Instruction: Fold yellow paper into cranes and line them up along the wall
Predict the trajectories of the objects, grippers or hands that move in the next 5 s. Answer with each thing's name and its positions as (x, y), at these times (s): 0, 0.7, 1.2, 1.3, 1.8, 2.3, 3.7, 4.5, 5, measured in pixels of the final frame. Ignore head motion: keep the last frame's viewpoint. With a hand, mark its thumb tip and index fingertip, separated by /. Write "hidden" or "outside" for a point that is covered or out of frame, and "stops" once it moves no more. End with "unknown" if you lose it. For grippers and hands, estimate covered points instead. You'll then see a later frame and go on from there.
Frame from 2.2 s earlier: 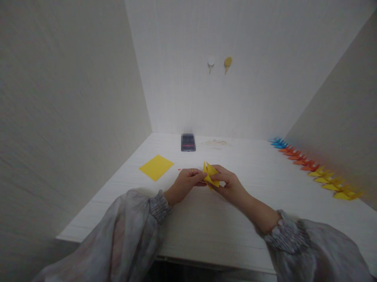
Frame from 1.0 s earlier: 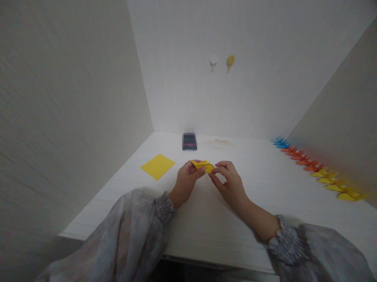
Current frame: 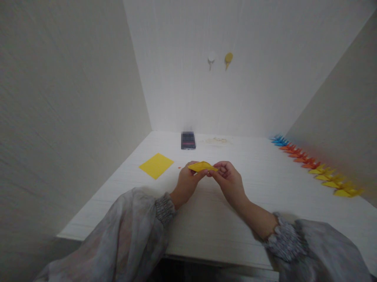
left hand: (208, 170)/(207, 167) (207, 169)/(207, 167) (206, 168)/(204, 165) (206, 168)/(204, 165) (203, 167)/(202, 164) (207, 169)/(207, 166) (199, 161)/(204, 164) (197, 160)/(202, 164) (194, 159)/(202, 163)
right hand: (210, 170)/(216, 167) (210, 171)/(211, 168) (212, 169)/(212, 167) (212, 169)/(211, 166) (219, 165)/(217, 161) (209, 170)/(210, 176) stops

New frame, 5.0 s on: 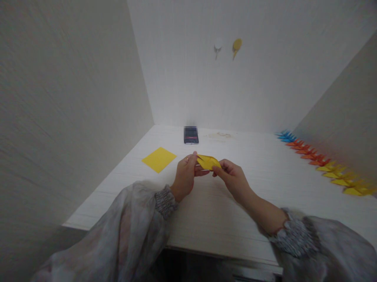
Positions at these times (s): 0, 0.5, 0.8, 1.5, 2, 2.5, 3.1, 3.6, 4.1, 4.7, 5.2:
left hand: (198, 152)/(205, 157) (196, 151)/(202, 153) (202, 156)/(202, 155) (200, 154)/(203, 153) (197, 152)/(201, 155) (200, 154)/(205, 155) (210, 163)/(209, 160) (213, 169)/(214, 166) (213, 168)/(214, 169) stops

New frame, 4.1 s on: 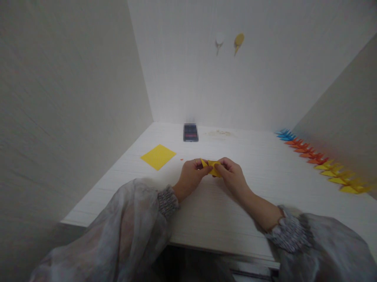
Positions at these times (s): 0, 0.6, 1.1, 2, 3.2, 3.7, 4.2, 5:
folded yellow origami paper: (212, 167) (212, 167) (210, 167) (205, 161) (206, 162) (206, 164) (205, 166) (207, 163)
left hand: (213, 167)/(214, 167) (213, 166)/(215, 168) (213, 169)/(213, 169) (207, 159)/(210, 159) (209, 158)/(213, 162) (209, 159)/(211, 165) (203, 153)/(207, 162) (209, 162)/(203, 161)
right hand: (216, 164)/(216, 169) (216, 166)/(216, 170) (215, 167)/(214, 167) (215, 168)/(209, 158) (212, 167)/(212, 163) (210, 165)/(213, 169) (209, 167)/(211, 170) (215, 165)/(215, 161)

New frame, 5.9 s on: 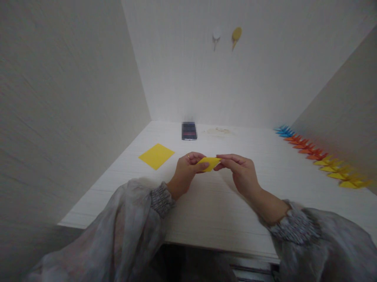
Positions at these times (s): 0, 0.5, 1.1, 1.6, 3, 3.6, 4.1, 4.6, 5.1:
folded yellow origami paper: (210, 163) (211, 163) (210, 163) (210, 164) (212, 167) (211, 171) (210, 169) (212, 167) (212, 166)
left hand: (210, 163)/(205, 158) (212, 165)/(205, 159) (213, 166)/(210, 158) (213, 165)/(211, 160) (215, 169)/(212, 168) (213, 164)/(214, 168) (210, 159)/(212, 168) (217, 168)/(215, 170) (215, 168)/(213, 170)
right hand: (221, 159)/(218, 156) (228, 152)/(221, 154) (218, 159)/(215, 159) (219, 158)/(215, 157) (232, 150)/(232, 147) (213, 160)/(213, 165) (215, 158)/(214, 164) (218, 156)/(218, 169) (226, 150)/(220, 158)

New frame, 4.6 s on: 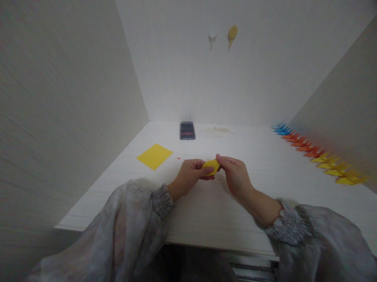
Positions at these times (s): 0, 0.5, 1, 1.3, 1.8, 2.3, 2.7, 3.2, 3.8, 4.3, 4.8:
folded yellow origami paper: (211, 167) (211, 165) (211, 165) (213, 165) (218, 162) (217, 162) (216, 163) (210, 168) (204, 172) stops
left hand: (216, 168)/(214, 169) (214, 167)/(212, 169) (217, 172)/(217, 168) (217, 175)/(220, 168) (213, 172)/(213, 163) (211, 166)/(212, 159) (211, 164)/(208, 156) (211, 170)/(208, 162) (210, 172)/(207, 162) (210, 175)/(207, 162) (209, 176)/(208, 161)
right hand: (217, 155)/(217, 168) (225, 149)/(219, 158) (213, 159)/(214, 166) (215, 158)/(217, 165) (219, 155)/(222, 161) (219, 155)/(221, 162) (217, 156)/(220, 163) (214, 161)/(216, 168) (210, 179)/(207, 177) (209, 178)/(208, 178) (211, 174)/(210, 176)

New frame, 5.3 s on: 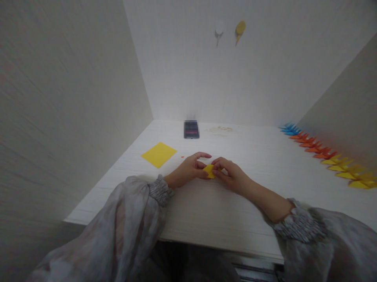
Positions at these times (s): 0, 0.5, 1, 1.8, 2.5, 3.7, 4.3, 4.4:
left hand: (213, 175)/(212, 158) (216, 174)/(211, 157) (215, 175)/(211, 157) (213, 167)/(207, 156) (213, 168)/(205, 156) (211, 171)/(207, 160) (212, 180)/(217, 180) (212, 179)/(217, 180)
right hand: (213, 171)/(215, 174) (214, 169)/(215, 171) (214, 169)/(215, 163) (218, 160)/(218, 156) (215, 166)/(216, 158) (216, 169)/(217, 157) (216, 169)/(214, 170) (217, 170)/(214, 170)

